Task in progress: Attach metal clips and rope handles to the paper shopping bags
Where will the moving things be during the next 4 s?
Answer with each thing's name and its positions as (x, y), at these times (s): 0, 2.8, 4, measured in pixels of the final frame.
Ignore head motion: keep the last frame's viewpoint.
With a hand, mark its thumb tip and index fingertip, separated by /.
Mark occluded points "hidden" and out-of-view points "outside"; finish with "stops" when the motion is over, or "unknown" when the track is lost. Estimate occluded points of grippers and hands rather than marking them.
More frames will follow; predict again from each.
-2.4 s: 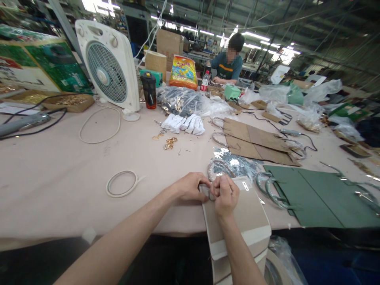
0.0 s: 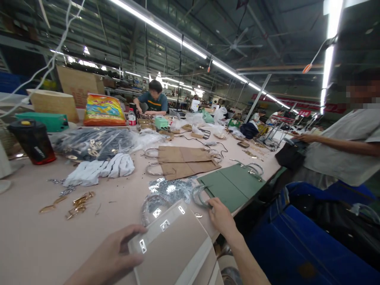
beige bag with metal plates: (175, 252) outside outside
left hand: (145, 257)/(149, 234) outside (197, 248)/(197, 225)
right hand: (211, 210)/(206, 203) outside outside

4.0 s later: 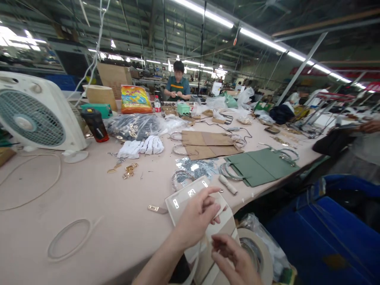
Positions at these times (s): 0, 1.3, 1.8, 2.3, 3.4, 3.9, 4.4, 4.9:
long strip of adhesive tape: (198, 255) (197, 261) (199, 246) (198, 239) (197, 238) (193, 257) (198, 258) (193, 257)
left hand: (222, 202)/(221, 189) (224, 210)/(226, 219) (216, 205)/(215, 212) (209, 210)/(210, 216) (207, 209)/(210, 203) (205, 217)/(206, 190) (208, 216)/(210, 195) (209, 211)/(213, 220)
right hand: (216, 252)/(212, 240) (229, 212)/(224, 211) (232, 206)/(230, 208) (205, 179)/(205, 182) (199, 179)/(201, 177) (212, 199)/(207, 192) (210, 212)/(205, 213) (213, 211)/(212, 213)

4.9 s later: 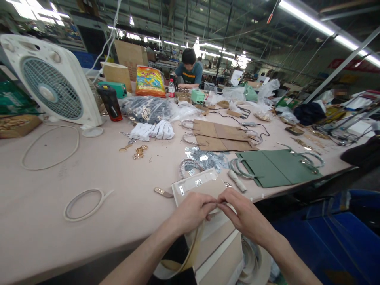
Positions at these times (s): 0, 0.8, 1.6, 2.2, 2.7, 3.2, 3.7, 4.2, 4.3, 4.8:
long strip of adhesive tape: (195, 247) (194, 253) (195, 244) (187, 246) (176, 253) (173, 258) (177, 258) (183, 256) (179, 258) (140, 259)
left hand: (217, 204)/(219, 214) (213, 214)/(218, 218) (212, 214)/(218, 220) (213, 213)/(217, 209) (207, 208)/(207, 185) (211, 210)/(215, 196) (212, 209)/(215, 219) (204, 203)/(205, 212) (202, 205)/(203, 214) (203, 224)/(206, 228)
right hand: (220, 205)/(219, 207) (214, 176)/(213, 179) (196, 181)/(195, 183) (193, 177)/(192, 176) (217, 181)/(214, 179) (213, 208)/(210, 210) (215, 209)/(215, 213) (211, 209)/(210, 214) (217, 196)/(216, 197) (181, 188)/(180, 192)

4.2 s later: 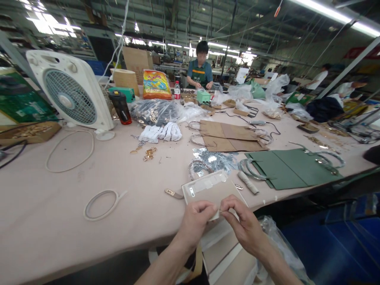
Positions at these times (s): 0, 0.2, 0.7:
long strip of adhesive tape: (198, 260) (193, 262) (155, 260)
left hand: (217, 206)/(218, 216) (214, 208)/(216, 217) (216, 227)/(219, 232)
right hand: (224, 213)/(223, 217) (230, 199)/(229, 200) (192, 191)/(191, 194)

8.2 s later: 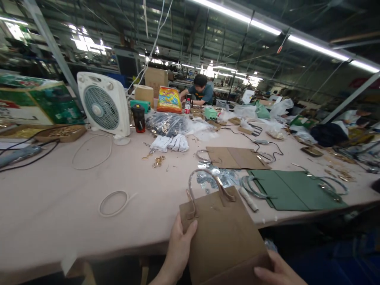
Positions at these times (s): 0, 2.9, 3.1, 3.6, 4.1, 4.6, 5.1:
brown bag with handles: (223, 237) (219, 182) stops
white wrapping tissue: (182, 143) (181, 137) (183, 138) (184, 144) (192, 156) (191, 161) (176, 159)
left hand: (197, 219)/(194, 208) (185, 140)/(183, 138) (183, 133)/(181, 130) (182, 139)/(180, 134) (193, 171)/(196, 165) (187, 158)/(186, 155) (164, 149)/(164, 149)

